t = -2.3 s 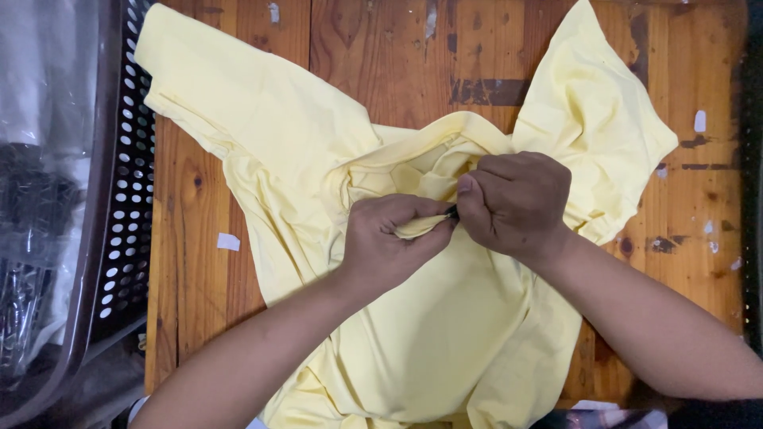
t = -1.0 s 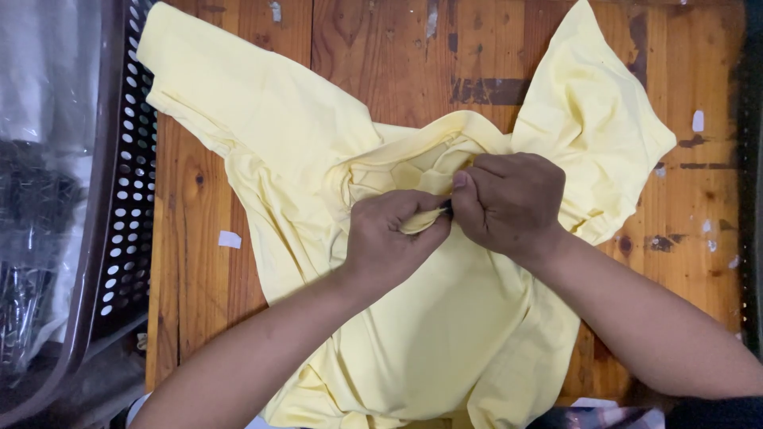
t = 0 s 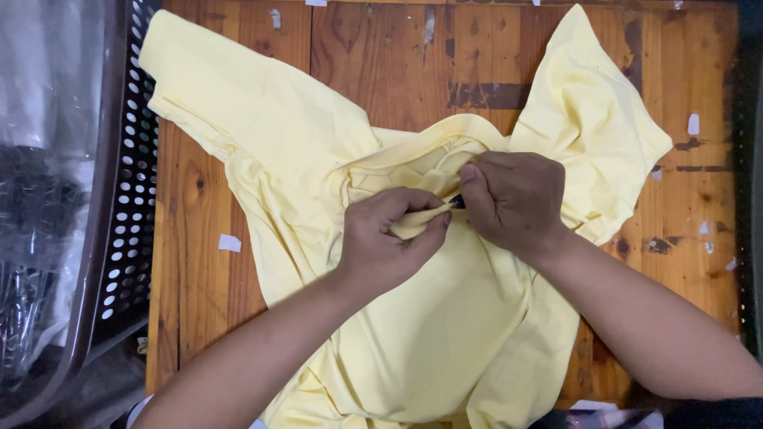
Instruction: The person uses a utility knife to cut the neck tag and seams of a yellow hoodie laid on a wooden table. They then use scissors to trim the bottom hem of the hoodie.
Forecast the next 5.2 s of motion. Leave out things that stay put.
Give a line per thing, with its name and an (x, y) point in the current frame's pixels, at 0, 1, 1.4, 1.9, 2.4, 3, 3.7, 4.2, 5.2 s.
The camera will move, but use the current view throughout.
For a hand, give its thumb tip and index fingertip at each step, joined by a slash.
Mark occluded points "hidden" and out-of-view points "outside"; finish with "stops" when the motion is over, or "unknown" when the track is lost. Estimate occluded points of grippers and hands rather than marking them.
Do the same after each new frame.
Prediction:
yellow shirt: (441, 265) (438, 267) (439, 267) (439, 267) (440, 267) (440, 266) (441, 267) (440, 267) (440, 247)
small black thread snips: (459, 201) (447, 207) (447, 206) (445, 207) (447, 206) (444, 205) (442, 205) (443, 204) (515, 215)
left hand: (444, 213)/(439, 208) (445, 211)/(438, 208) (443, 210)/(438, 205) (440, 210)/(438, 206) (440, 209)/(438, 205) (442, 208)/(437, 206) (439, 209)/(436, 204) (442, 209)/(437, 208) (417, 209)/(417, 200)
right hand: (473, 161)/(494, 208) (462, 171)/(485, 209) (460, 170)/(486, 209) (457, 173)/(484, 209) (457, 170)/(483, 211) (454, 170)/(483, 209) (453, 173)/(483, 209) (455, 169)/(485, 209) (455, 199)/(457, 193)

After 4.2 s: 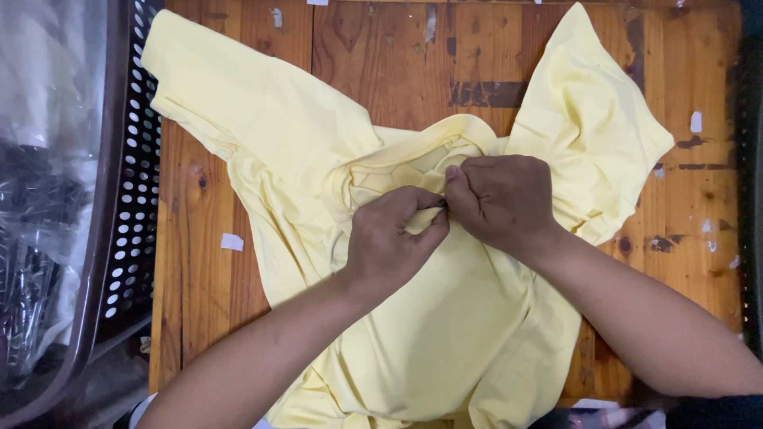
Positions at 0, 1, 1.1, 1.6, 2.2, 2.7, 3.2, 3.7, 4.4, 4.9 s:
yellow shirt: (441, 265) (441, 245) (441, 245) (446, 254) (441, 257) (437, 253) (429, 247) (423, 242) (429, 244) (430, 246)
small black thread snips: (444, 203) (516, 213) (519, 208) (499, 224) (502, 215) (507, 212) (505, 222) (500, 229) (457, 220) (453, 218)
left hand: (443, 207)/(439, 206) (418, 207)/(418, 198) (392, 192)/(399, 190) (440, 208)/(438, 191) (439, 212)/(415, 185) (446, 213)/(435, 189) (440, 206)/(439, 194) (439, 204)/(438, 195) (443, 213)/(442, 209) (444, 213)/(442, 210)
right hand: (456, 168)/(486, 207) (456, 197)/(458, 191) (459, 193)/(460, 185) (457, 193)/(446, 193) (453, 194)/(451, 188) (454, 201)/(460, 193) (453, 208)/(456, 199) (448, 207)/(447, 193) (460, 186)/(484, 215) (457, 182)/(478, 213)

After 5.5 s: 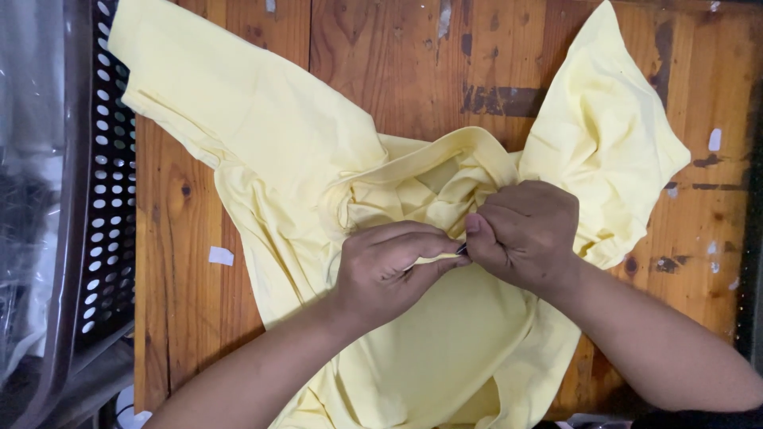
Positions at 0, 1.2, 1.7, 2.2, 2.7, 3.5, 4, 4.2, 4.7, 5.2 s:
yellow shirt: (444, 288) (439, 292) (439, 292) (438, 291) (439, 291) (437, 293) (439, 292) (438, 293) (427, 277) (444, 293)
small black thread snips: (464, 248) (461, 245) (459, 243) (457, 245) (454, 242) (450, 244) (451, 241) (449, 242) (456, 240) (460, 234)
left hand: (464, 252)/(458, 250) (455, 242)/(453, 243) (456, 242)/(445, 252) (454, 239)/(446, 250) (451, 236)/(445, 247) (447, 234)/(444, 244) (443, 232)/(442, 246) (440, 229)/(439, 248) (456, 251)/(439, 243) (452, 239)/(453, 240)

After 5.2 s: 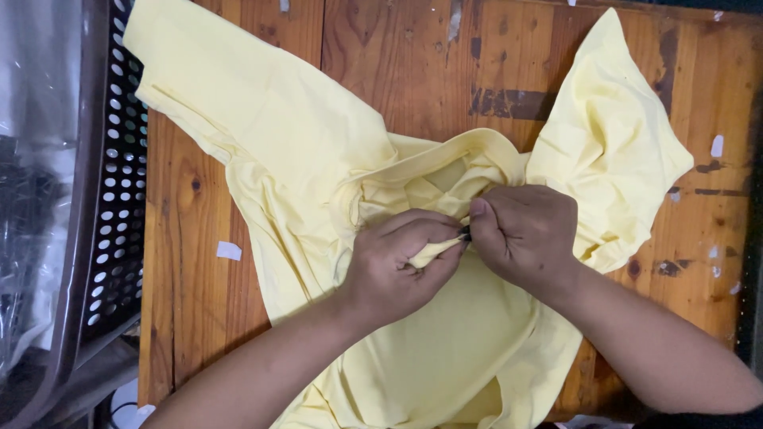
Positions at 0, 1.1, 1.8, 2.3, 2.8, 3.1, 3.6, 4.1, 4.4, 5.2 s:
yellow shirt: (451, 288) (449, 292) (451, 293) (458, 263) (463, 258) (447, 239) (458, 244) (455, 244) (455, 234) (425, 256)
small black thread snips: (466, 232) (462, 235) (506, 215) (568, 206) (562, 225) (522, 227) (568, 174) (603, 167) (625, 156) (603, 138)
left hand: (459, 236)/(460, 236) (457, 236)/(455, 242) (459, 234)/(457, 231) (452, 279)/(408, 280) (471, 276)/(425, 288) (478, 318)/(447, 296) (471, 343)/(443, 302) (467, 321)/(431, 302) (453, 299)/(478, 256) (343, 182)/(336, 193)
right hand: (482, 198)/(499, 239) (477, 206)/(492, 236) (525, 182)/(508, 224) (523, 261)/(544, 208) (511, 258)/(536, 218) (454, 250)/(514, 220) (524, 155)/(560, 176) (548, 143)/(575, 176) (568, 131)/(593, 163) (553, 118)/(582, 150)

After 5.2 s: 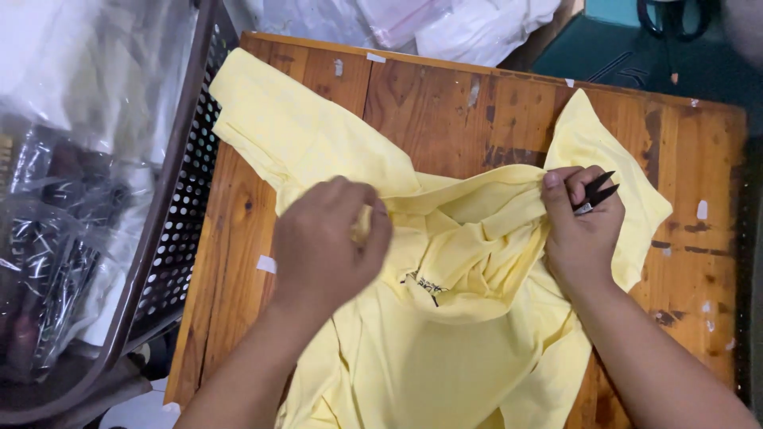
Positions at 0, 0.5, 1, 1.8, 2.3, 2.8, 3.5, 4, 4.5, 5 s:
yellow shirt: (441, 280) (432, 285) (449, 303) (446, 309) (448, 311) (450, 317) stops
small black thread snips: (594, 194) (585, 198) (521, 336) (532, 301) (535, 271) (482, 273) stops
left hand: (381, 210)/(374, 219) (386, 232)/(380, 242) (435, 262)/(446, 238) (453, 277)/(459, 264) (450, 278)/(458, 269) (460, 285)/(470, 278) (465, 287)/(477, 278) stops
right hand: (552, 175)/(577, 203) (544, 176)/(568, 200) (467, 270)/(500, 309) (479, 263)/(516, 300) (567, 326)/(526, 270) (495, 255)/(505, 278) (496, 248)/(508, 276) (496, 249)/(510, 277) (495, 247)/(512, 280) (495, 247)/(513, 283)

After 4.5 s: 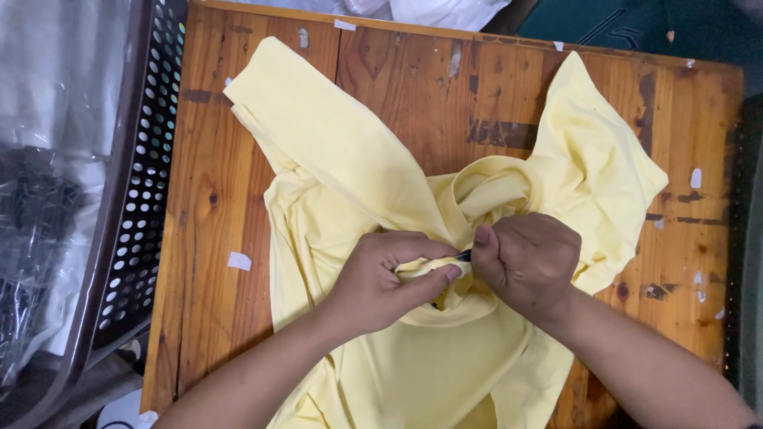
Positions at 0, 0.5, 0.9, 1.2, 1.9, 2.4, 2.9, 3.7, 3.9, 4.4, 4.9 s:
small black thread snips: (465, 255) (464, 257) (459, 257) (460, 257) (455, 255) (463, 253) (456, 257) (520, 237) (518, 236) (531, 215) (530, 228)
left hand: (453, 271)/(468, 261) (451, 273)/(467, 264) (449, 272)/(465, 266) (450, 273)/(466, 266) (450, 274)/(465, 269) (452, 273)/(464, 270) (453, 273)/(466, 268) (445, 264)/(450, 233) (439, 262)/(443, 228) (435, 257)/(431, 231) (394, 230)/(413, 225)
right hand: (481, 227)/(501, 261) (480, 228)/(502, 264) (476, 229)/(496, 261) (476, 230)/(497, 262) (473, 231)/(491, 258) (481, 226)/(495, 258) (472, 230)/(494, 260) (455, 260)/(507, 254) (459, 267)/(513, 251) (468, 240)/(524, 241) (479, 220)/(521, 241)

